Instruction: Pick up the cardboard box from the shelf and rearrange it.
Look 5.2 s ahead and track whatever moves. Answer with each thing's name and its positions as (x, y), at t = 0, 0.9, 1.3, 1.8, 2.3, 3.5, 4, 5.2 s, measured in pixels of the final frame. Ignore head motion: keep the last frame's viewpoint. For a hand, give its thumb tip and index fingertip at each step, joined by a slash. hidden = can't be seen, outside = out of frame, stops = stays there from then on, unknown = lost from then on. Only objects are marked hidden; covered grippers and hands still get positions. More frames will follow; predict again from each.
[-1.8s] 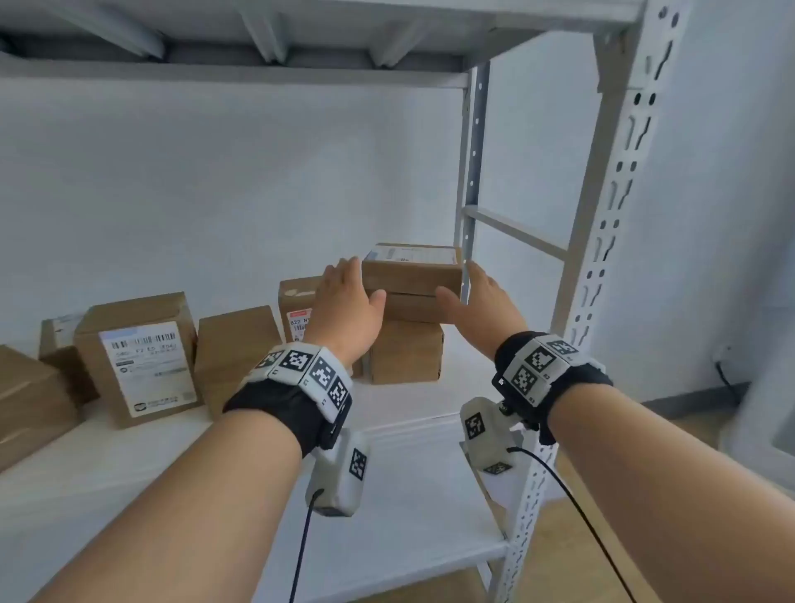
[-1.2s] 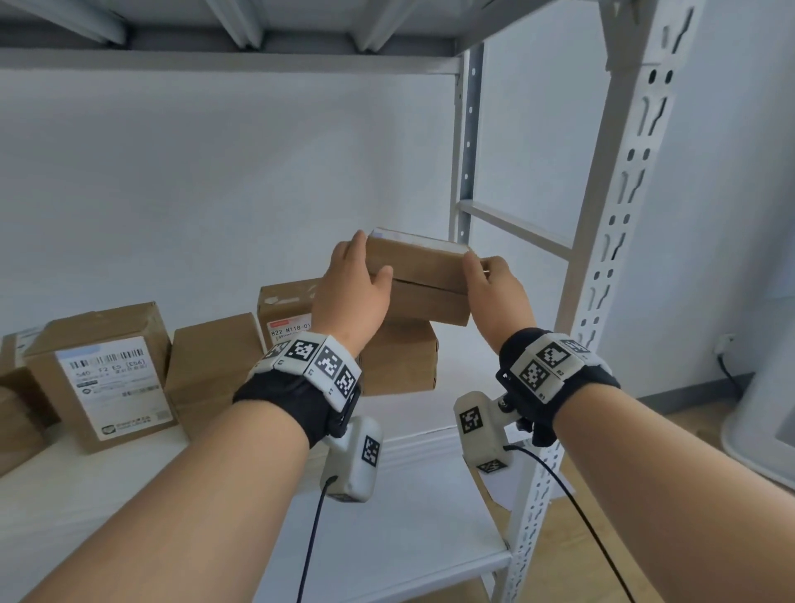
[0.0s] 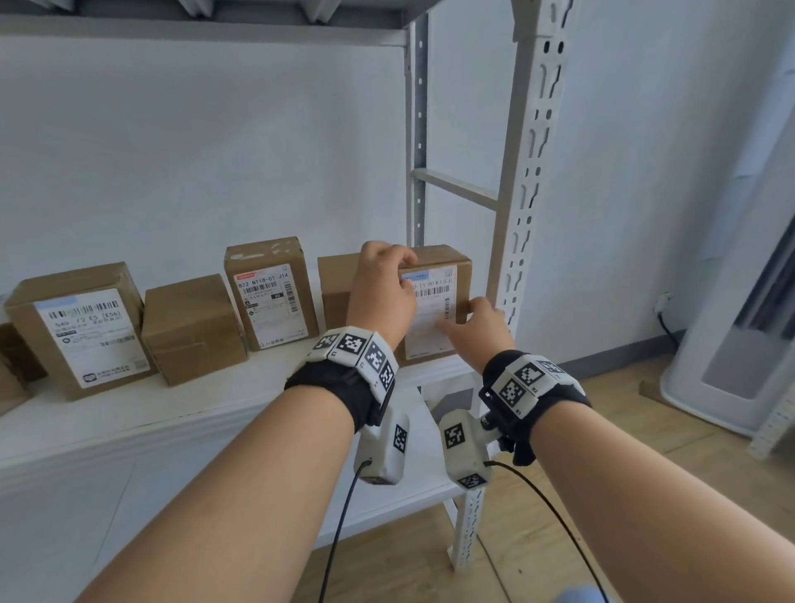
cardboard box with blue-tagged barcode label: (339, 288) (339, 288) (339, 288) (339, 288) (323, 277) (309, 332) (312, 336) (318, 312)
left hand: (401, 277)/(413, 255) (418, 294)/(406, 293) (362, 284)/(353, 278) (266, 278)/(298, 235) (251, 279)/(279, 244) (284, 310)/(287, 299) (286, 282)/(287, 326) (311, 316)/(305, 325)
right hand: (441, 318)/(459, 308) (471, 315)/(476, 303) (455, 282)/(456, 266) (350, 282)/(350, 257) (327, 300)/(338, 282) (375, 339)/(375, 334) (353, 287)/(359, 281) (352, 307)/(362, 295)

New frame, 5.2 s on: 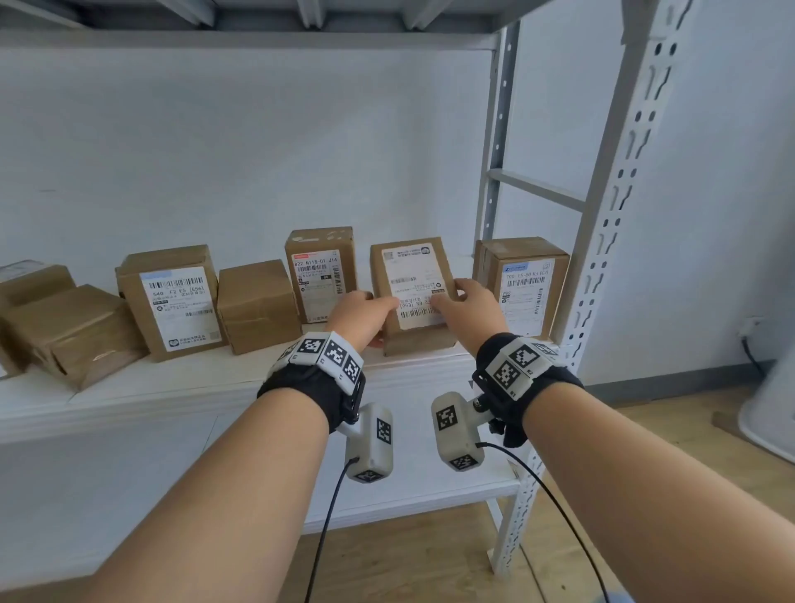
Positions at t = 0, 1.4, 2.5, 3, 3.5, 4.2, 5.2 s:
cardboard box with blue-tagged barcode label: (414, 292) (406, 331) (429, 292) (453, 290) (456, 289) (429, 291) (429, 291)
cardboard box with red-tagged label and scuffed top: (322, 274) (322, 274) (322, 274) (322, 274) (322, 274) (322, 274) (337, 292)
left hand: (398, 298)/(388, 308) (377, 291)/(353, 297) (426, 279)/(410, 235) (449, 274)/(434, 244) (454, 270)/(436, 231) (278, 256)/(265, 245) (308, 266)/(302, 245)
right hand: (435, 294)/(441, 284) (415, 301)/(432, 325) (523, 251)/(517, 222) (519, 265)/(522, 246) (517, 264)/(519, 239) (368, 258)/(367, 228) (366, 289)/(373, 271)

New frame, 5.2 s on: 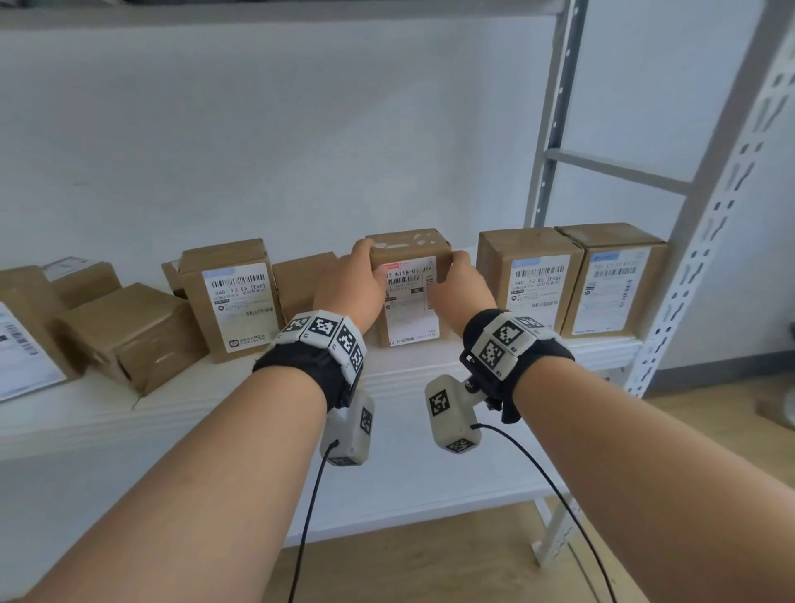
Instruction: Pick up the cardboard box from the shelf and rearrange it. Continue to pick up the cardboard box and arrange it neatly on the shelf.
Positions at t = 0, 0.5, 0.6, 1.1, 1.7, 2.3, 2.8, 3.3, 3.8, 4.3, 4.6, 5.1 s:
cardboard box with red-tagged label and scuffed top: (410, 287) (424, 293) (427, 291) (453, 291) (455, 294) (454, 294) stops
cardboard box with white barcode label: (302, 283) (302, 283) (302, 283) (302, 283) (302, 283) (302, 283) (302, 283) (318, 305) (323, 310) (320, 319) (316, 305) (325, 341)
left hand: (381, 260)/(370, 237) (409, 273)/(403, 231) (419, 273)/(416, 241) (439, 263)/(445, 251) (445, 274)/(446, 246) (437, 264)/(433, 225) (297, 294)/(282, 275) (279, 303)/(281, 299) (286, 326)/(280, 315) (267, 274)/(294, 310) (280, 301)/(286, 313) (280, 312)/(291, 337)
right hand: (440, 284)/(444, 264) (508, 248)/(501, 208) (526, 258)/(514, 216) (527, 266)/(515, 248) (528, 270)/(517, 248) (525, 261)/(516, 229) (373, 256)/(358, 226) (348, 293)/(354, 294) (357, 316)/(362, 311) (354, 267)/(364, 312) (360, 295)/(355, 304) (349, 305)/(364, 317)

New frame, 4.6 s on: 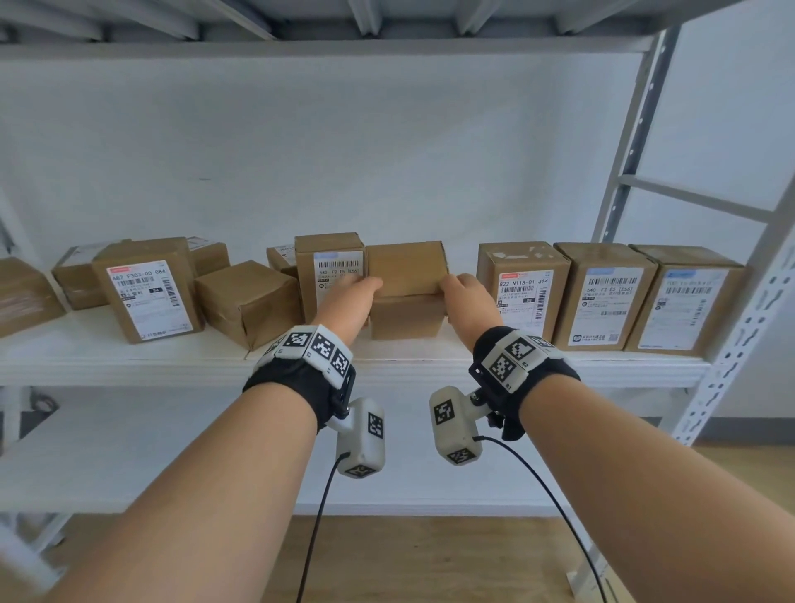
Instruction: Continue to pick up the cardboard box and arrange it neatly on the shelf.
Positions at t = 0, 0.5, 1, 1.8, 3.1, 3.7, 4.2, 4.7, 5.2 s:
cardboard box with white barcode label: (406, 290) (409, 323) (421, 287) (427, 298) (454, 290) (440, 290) stops
cardboard box with blue-tagged label and raised flap: (329, 276) (329, 276) (329, 276) (329, 276) (329, 276) (329, 276) (330, 278) (339, 288) (359, 293)
left hand: (384, 280)/(384, 292) (379, 290)/(383, 313) (394, 317)/(385, 299) (405, 327)/(390, 310) (443, 276)/(431, 235) (300, 276)/(294, 249) (308, 295)/(300, 264) (313, 309)/(314, 282) (334, 307)/(326, 280)
right hand: (448, 284)/(440, 292) (437, 291)/(444, 306) (454, 321)/(457, 301) (457, 316)/(459, 296) (518, 267)/(522, 240) (385, 278)/(373, 238) (364, 306)/(368, 279) (364, 325)/(368, 293) (411, 302)/(407, 279)

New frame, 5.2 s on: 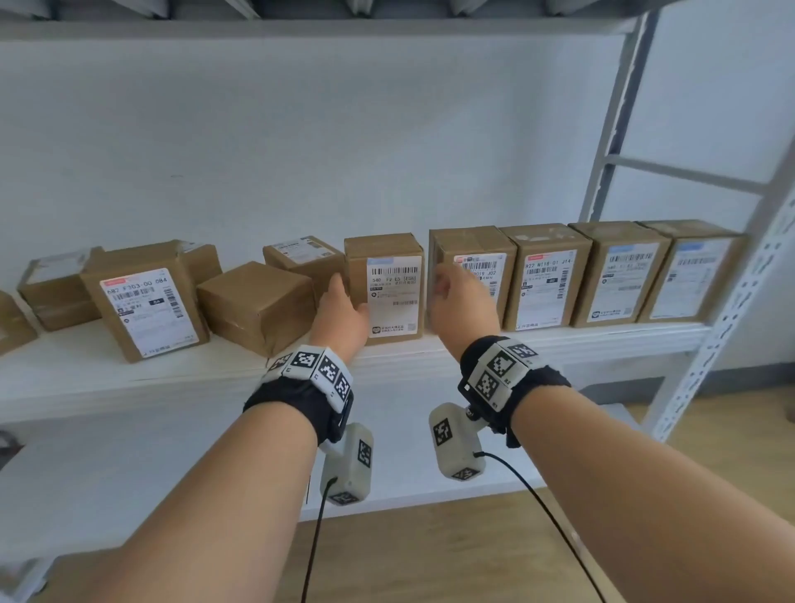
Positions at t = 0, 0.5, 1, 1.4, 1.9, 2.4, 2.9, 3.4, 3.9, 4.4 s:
cardboard box with blue-tagged label and raised flap: (385, 287) (401, 283) stops
taped cardboard box with shipping label: (256, 307) (256, 307) (256, 307) (256, 307) (256, 307) (267, 314) (280, 319) (283, 290) (293, 308) (291, 294)
left hand: (361, 303)/(346, 277) (379, 287)/(368, 268) (351, 276)/(346, 253) (227, 302)/(225, 274) (241, 332)/(223, 300) (239, 308)/(233, 313) (239, 328)/(240, 319) (259, 306)/(254, 313) (252, 299)/(270, 326) (239, 323)/(255, 304)
right hand: (445, 292)/(435, 269) (476, 271)/(470, 237) (466, 259)/(460, 225) (341, 265)/(322, 229) (303, 298)/(310, 267) (308, 290)/(311, 286) (330, 314)/(313, 311) (300, 304)/(326, 301) (311, 298)/(322, 322) (315, 312)/(334, 292)

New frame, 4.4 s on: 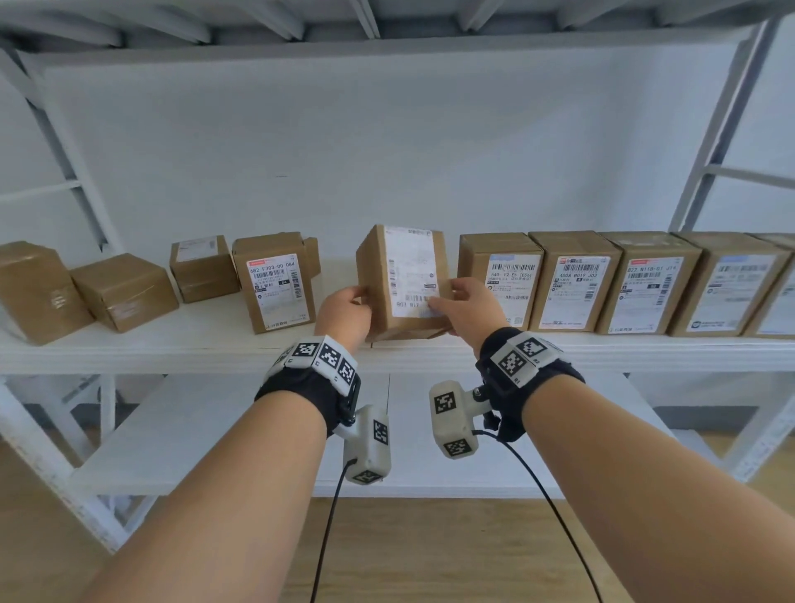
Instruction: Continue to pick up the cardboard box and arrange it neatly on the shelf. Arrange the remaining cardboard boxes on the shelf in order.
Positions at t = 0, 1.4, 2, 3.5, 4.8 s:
taped cardboard box with shipping label: (405, 282) (381, 328) (394, 284) (433, 281) (405, 285)
left hand: (366, 304)/(375, 289) (362, 305)/(334, 284) (364, 288)/(361, 291) (417, 268)/(413, 240) (312, 238)/(322, 221)
right hand: (431, 299)/(443, 283) (400, 306)/(407, 288) (424, 287)/(429, 270) (498, 275)/(493, 250) (385, 204)/(389, 197)

